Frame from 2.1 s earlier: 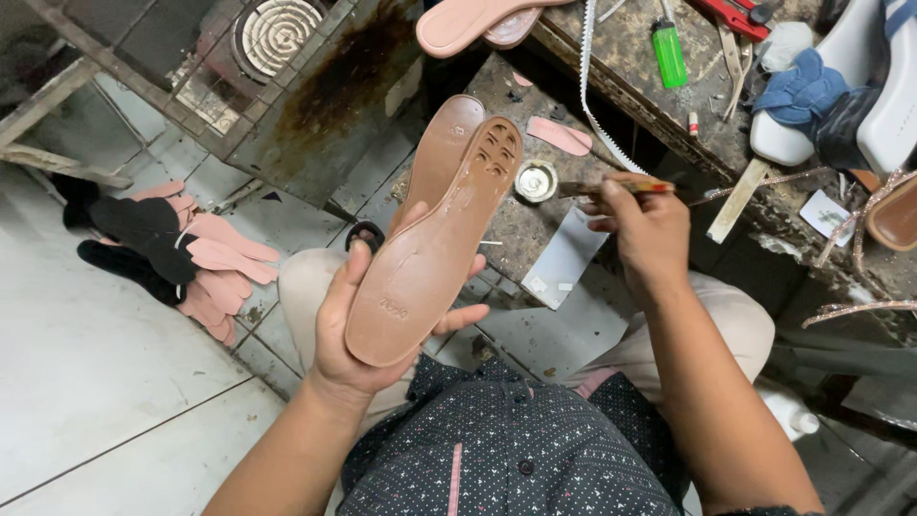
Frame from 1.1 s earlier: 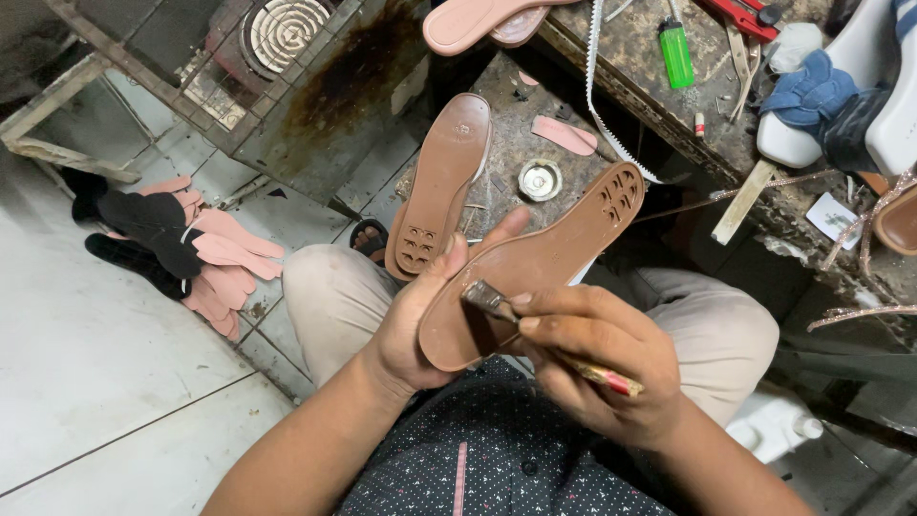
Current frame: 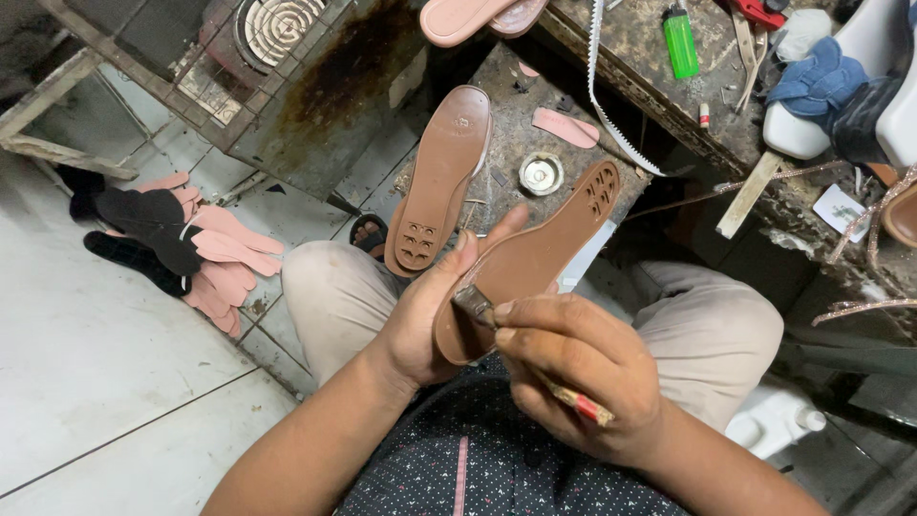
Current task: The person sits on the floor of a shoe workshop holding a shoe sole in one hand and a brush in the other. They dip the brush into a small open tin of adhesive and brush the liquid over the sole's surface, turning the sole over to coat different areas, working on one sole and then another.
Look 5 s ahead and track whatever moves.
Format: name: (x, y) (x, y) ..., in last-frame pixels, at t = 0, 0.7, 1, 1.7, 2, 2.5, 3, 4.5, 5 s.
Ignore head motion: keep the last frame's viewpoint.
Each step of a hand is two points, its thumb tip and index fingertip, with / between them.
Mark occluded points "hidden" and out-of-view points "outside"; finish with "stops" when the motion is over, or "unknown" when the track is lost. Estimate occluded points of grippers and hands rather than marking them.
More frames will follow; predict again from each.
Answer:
brown rubber shoe sole: (527, 258) (501, 276) (503, 276) (491, 283) (488, 288) (514, 292) (532, 292) stops
small glue brush with red-tipped handle: (532, 358) (610, 188) (573, 168) (565, 174) (578, 165) (613, 213) (575, 328) (594, 298) (569, 309)
left hand: (460, 236)/(527, 215) (416, 264)/(471, 237) (475, 344)/(442, 241) (467, 343)/(445, 246) (454, 343)/(436, 245) (458, 331)/(464, 234) (466, 345)/(481, 237) (476, 346)/(484, 244) (479, 349)/(489, 247)
right hand: (510, 370)/(510, 337) (594, 196)/(599, 181) (563, 170)/(574, 159) (553, 184)/(557, 172) (571, 175)/(576, 166) (607, 223)/(600, 204) (552, 332)/(558, 302) (558, 299)/(585, 276) (539, 312)/(564, 285)

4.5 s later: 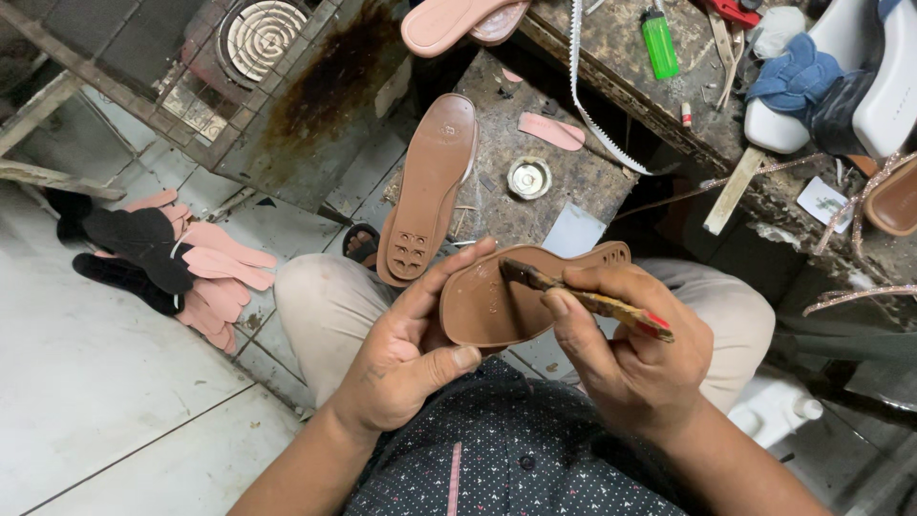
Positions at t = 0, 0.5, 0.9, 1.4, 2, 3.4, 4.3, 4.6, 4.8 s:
brown rubber shoe sole: (527, 290) (524, 293) (525, 295) (522, 302) (519, 314) (521, 328) (512, 323) stops
small glue brush with red-tipped handle: (587, 300) (563, 312) (552, 328) (538, 340) (548, 328) (559, 309) (520, 348) (536, 340) (536, 341)
right hand: (552, 302)/(577, 278) (534, 316)/(557, 288) (523, 329)/(545, 300) (503, 344)/(525, 311) (517, 329)/(534, 300) (528, 318)/(548, 291) (503, 360)/(505, 319) (517, 343)/(522, 311) (515, 345)/(520, 314)

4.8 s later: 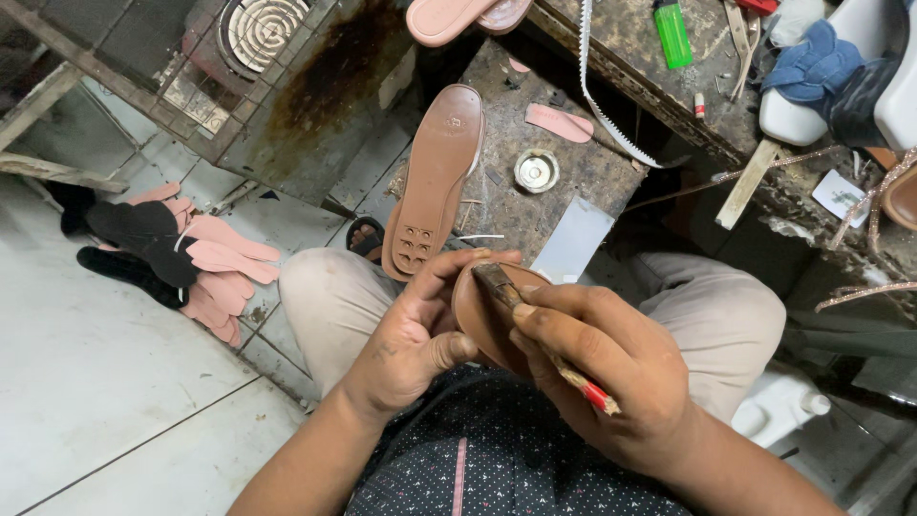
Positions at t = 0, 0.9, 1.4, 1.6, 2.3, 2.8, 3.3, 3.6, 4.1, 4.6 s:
brown rubber shoe sole: (521, 324) (481, 304) (472, 307) (477, 308) (525, 326) (532, 327) (536, 329) stops
small glue brush with red-tipped handle: (545, 338) (583, 169) (562, 167) (562, 167) (610, 206) (577, 342) (573, 333) (572, 333) (557, 342) (562, 331)
left hand: (470, 348)/(486, 254) (403, 301)/(407, 224) (390, 297)/(394, 234) (401, 301)/(402, 232) (444, 314)/(461, 231) (459, 329)/(485, 233) (470, 336)/(491, 238) (472, 339)/(493, 239) (471, 334)/(491, 238) (473, 329)/(497, 236)
right hand: (523, 342)/(529, 311) (566, 180)/(575, 166) (542, 175)/(552, 166) (551, 172)/(560, 162) (604, 214)/(596, 201) (562, 354)/(558, 326) (545, 341)/(553, 306) (542, 334)/(554, 303) (537, 351)/(541, 314) (536, 341)/(544, 303)

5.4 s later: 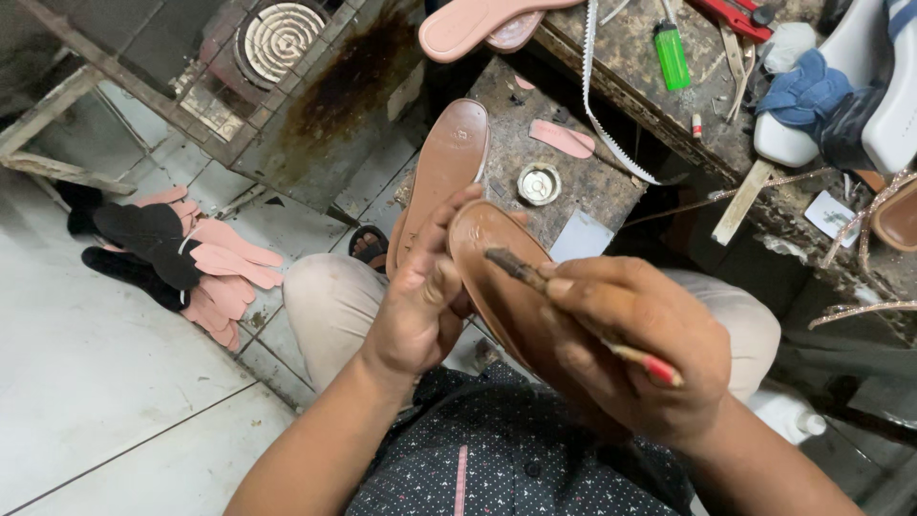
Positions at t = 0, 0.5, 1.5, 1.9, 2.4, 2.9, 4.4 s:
brown rubber shoe sole: (533, 315) (476, 308) (443, 313) (434, 312) (433, 315) (434, 319) (449, 314)
small glue brush with red-tipped handle: (580, 315) (580, 207) (532, 253) (555, 223) (518, 241) (511, 261) (579, 181)
left hand: (437, 270)/(482, 193) (432, 182)/(494, 148) (434, 184)/(493, 164) (422, 169)/(482, 148) (429, 170)/(491, 157) (437, 179)/(496, 169) (379, 252)/(462, 236)
right hand: (553, 317)/(565, 281) (545, 205)/(570, 183) (508, 255)/(519, 229) (523, 223)/(537, 202) (496, 243)/(503, 219) (489, 276)/(489, 243) (567, 187)/(572, 172)

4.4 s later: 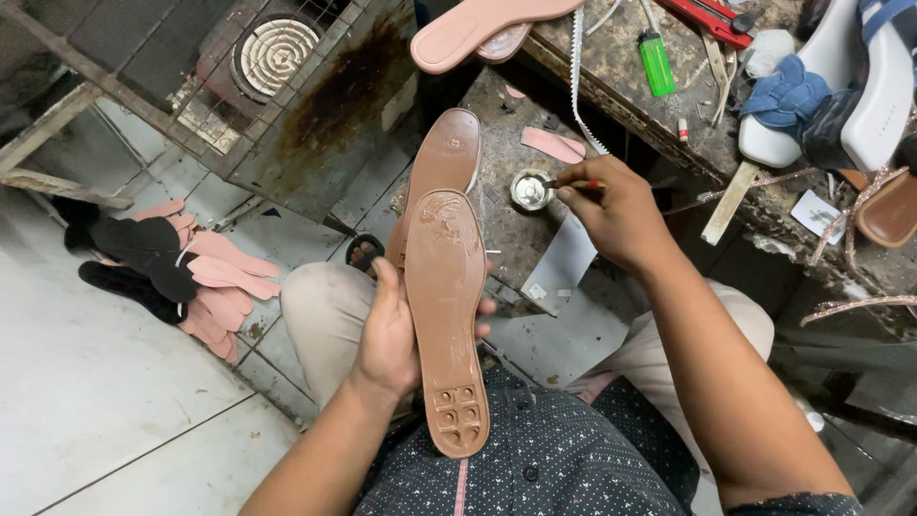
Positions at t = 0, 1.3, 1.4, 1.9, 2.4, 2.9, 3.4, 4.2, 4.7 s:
brown rubber shoe sole: (447, 318) (410, 317) (408, 324) (433, 352) stops
small glue brush with red-tipped handle: (572, 185) (585, 193) (586, 206) (555, 286) (562, 298) (567, 297) (571, 294) (543, 318) (581, 282)
left hand: (376, 259)/(458, 242) (357, 287)/(412, 261) (357, 287)/(423, 281) (382, 306)/(455, 301) (386, 320)/(461, 292) (393, 323)/(464, 292) (393, 324)/(460, 292) (405, 322)/(464, 295) (404, 320)/(462, 287)
right hand: (561, 192)/(564, 176) (579, 188)/(578, 193) (594, 189)/(583, 198) (551, 308)/(547, 282) (548, 313)/(542, 288) (549, 307)/(550, 282) (549, 303)/(557, 276) (526, 329)/(522, 300) (546, 285)/(563, 269)

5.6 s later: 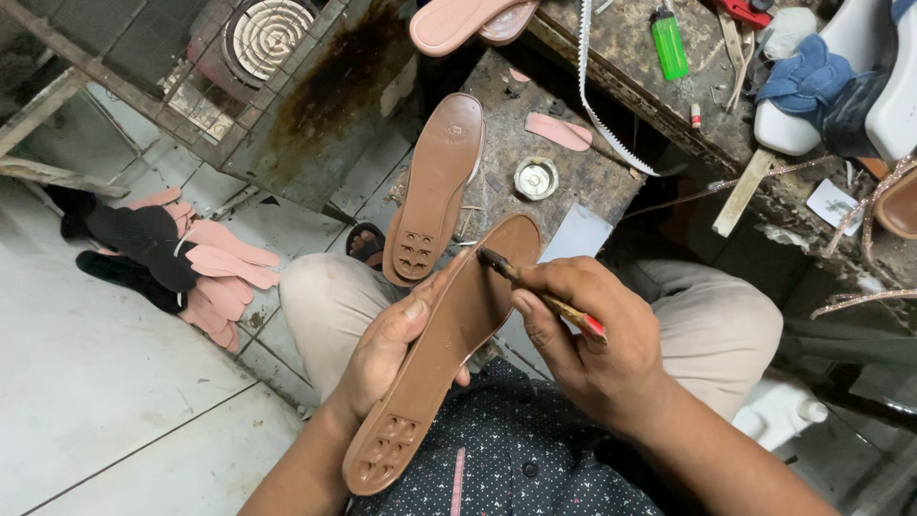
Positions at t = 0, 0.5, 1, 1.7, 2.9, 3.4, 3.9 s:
brown rubber shoe sole: (443, 347) (443, 346) (441, 347) (446, 341) (415, 267) (409, 266) (451, 284)
small glue brush with red-tipped handle: (542, 295) (524, 316) (506, 346) (511, 351) (558, 171) (571, 177) (624, 232)
left hand: (417, 302)/(466, 265) (419, 302)/(467, 261) (419, 292)/(467, 254) (426, 282)/(476, 248) (357, 300)/(410, 258) (344, 297)/(393, 248) (380, 308)/(429, 246)
right hand: (516, 297)/(529, 277) (498, 321)/(508, 295) (482, 356)/(488, 325) (499, 377)/(489, 343) (548, 175)/(556, 163) (559, 184)/(567, 173) (613, 246)/(609, 229)

